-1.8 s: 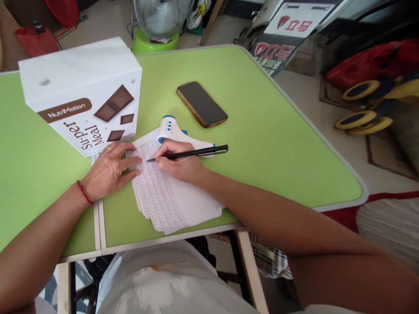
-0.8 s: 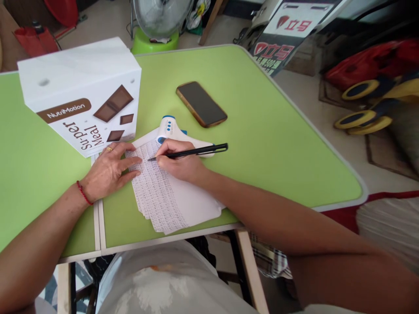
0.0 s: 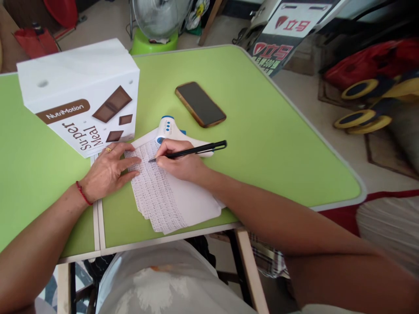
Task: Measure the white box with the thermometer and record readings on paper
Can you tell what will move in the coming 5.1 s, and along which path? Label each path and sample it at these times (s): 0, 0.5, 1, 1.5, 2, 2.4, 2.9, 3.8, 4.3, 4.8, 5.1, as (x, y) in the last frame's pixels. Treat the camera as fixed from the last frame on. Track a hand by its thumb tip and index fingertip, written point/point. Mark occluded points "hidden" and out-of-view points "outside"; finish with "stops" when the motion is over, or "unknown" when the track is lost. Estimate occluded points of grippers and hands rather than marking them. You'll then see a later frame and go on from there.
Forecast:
white NutriMotion box: (82, 96) (82, 96) (83, 104) (87, 103) (111, 114) (112, 114) (112, 114) (112, 115) (112, 114) (109, 112) (88, 100)
black pen: (188, 152) (194, 167) (186, 215) stops
white and blue infrared thermometer: (178, 136) (178, 136) (178, 136) (173, 137) (167, 164) (150, 164) (150, 164) (150, 165) (151, 164) (150, 163) (164, 138)
left hand: (138, 171)/(140, 163) (132, 166)/(138, 158) (98, 135)/(73, 107) (100, 141)/(83, 121) (114, 143)/(105, 128) (115, 144)/(105, 130) (116, 145)/(105, 129) (117, 145)/(107, 129) (117, 145)/(107, 128) (112, 144)/(99, 125) (100, 137)/(78, 116)
right hand: (158, 160)/(160, 161) (158, 159)/(151, 161) (175, 156)/(164, 152) (177, 147)/(180, 144) (150, 186)/(152, 180) (140, 183)/(143, 180) (137, 182)/(143, 184) (137, 182)/(144, 187) (137, 183)/(141, 184) (140, 181)/(141, 176) (162, 154)/(161, 143)

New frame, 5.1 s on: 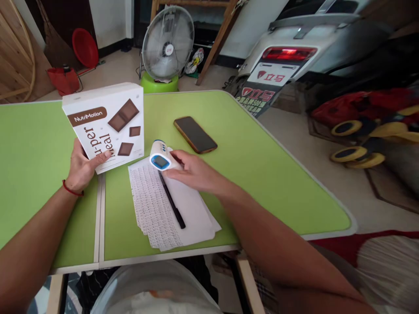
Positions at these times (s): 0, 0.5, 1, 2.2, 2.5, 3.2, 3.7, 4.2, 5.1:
black pen: (172, 200) (172, 200) (172, 194) (182, 179) stops
white and blue infrared thermometer: (164, 159) (174, 155) (178, 158) stops
left hand: (112, 154)/(96, 136) (107, 152)/(93, 131) (128, 176)/(131, 163) (143, 193)/(146, 183) stops
right hand: (163, 172)/(162, 163) (175, 165)/(179, 156) (164, 178)/(157, 176) (157, 176)/(154, 176) (156, 176)/(153, 176) (156, 176)/(153, 176) stops

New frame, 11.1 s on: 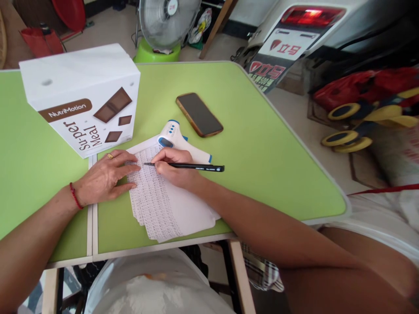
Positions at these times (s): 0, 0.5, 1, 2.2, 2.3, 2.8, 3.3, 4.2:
white NutriMotion box: (84, 98) (84, 98) (84, 98) (84, 98) (84, 98) (84, 98) (98, 108) (116, 122)
black pen: (185, 166) (181, 168) (182, 167) (185, 164) (185, 164) (187, 164) (169, 178) hidden
white and blue infrared thermometer: (179, 141) (179, 141) (179, 141) (179, 141) (179, 141) (179, 141) (179, 141) (157, 170)
left hand: (136, 183)/(140, 171) (135, 184)/(141, 171) (135, 183)/(141, 171) (135, 184)/(140, 171) (135, 184)/(140, 171) (132, 175)/(141, 162) unknown
right hand: (156, 164)/(153, 166) (154, 167)/(151, 169) (155, 167)/(152, 169) (156, 165)/(155, 166) (156, 165)/(155, 167) (158, 160)/(154, 162) (169, 155)/(157, 156) (141, 193)/(147, 188)

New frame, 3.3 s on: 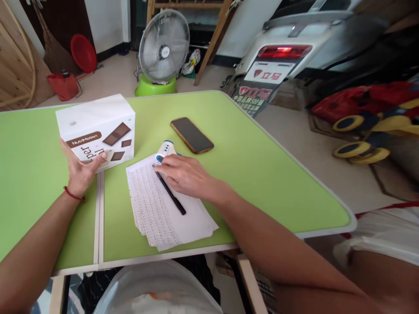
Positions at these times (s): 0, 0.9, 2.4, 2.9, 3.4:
white NutriMotion box: (109, 134) (123, 144) (126, 145) stops
white and blue infrared thermometer: (167, 151) (156, 182) (152, 187) stops
right hand: (169, 171)/(158, 171) (142, 201)/(148, 197) (138, 203)/(146, 209) stops

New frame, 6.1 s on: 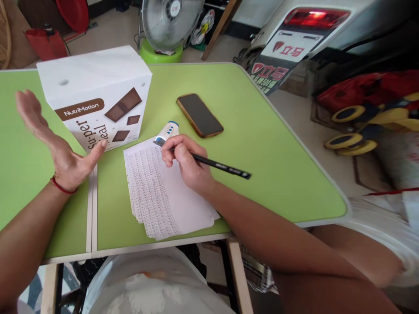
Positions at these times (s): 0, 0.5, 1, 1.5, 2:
black pen: (209, 162) (196, 162) (190, 158) (187, 160) (185, 162)
right hand: (176, 145)/(165, 150) (159, 159)/(161, 156) (159, 159)/(160, 159) (158, 162)/(159, 163) (157, 163)/(157, 163)

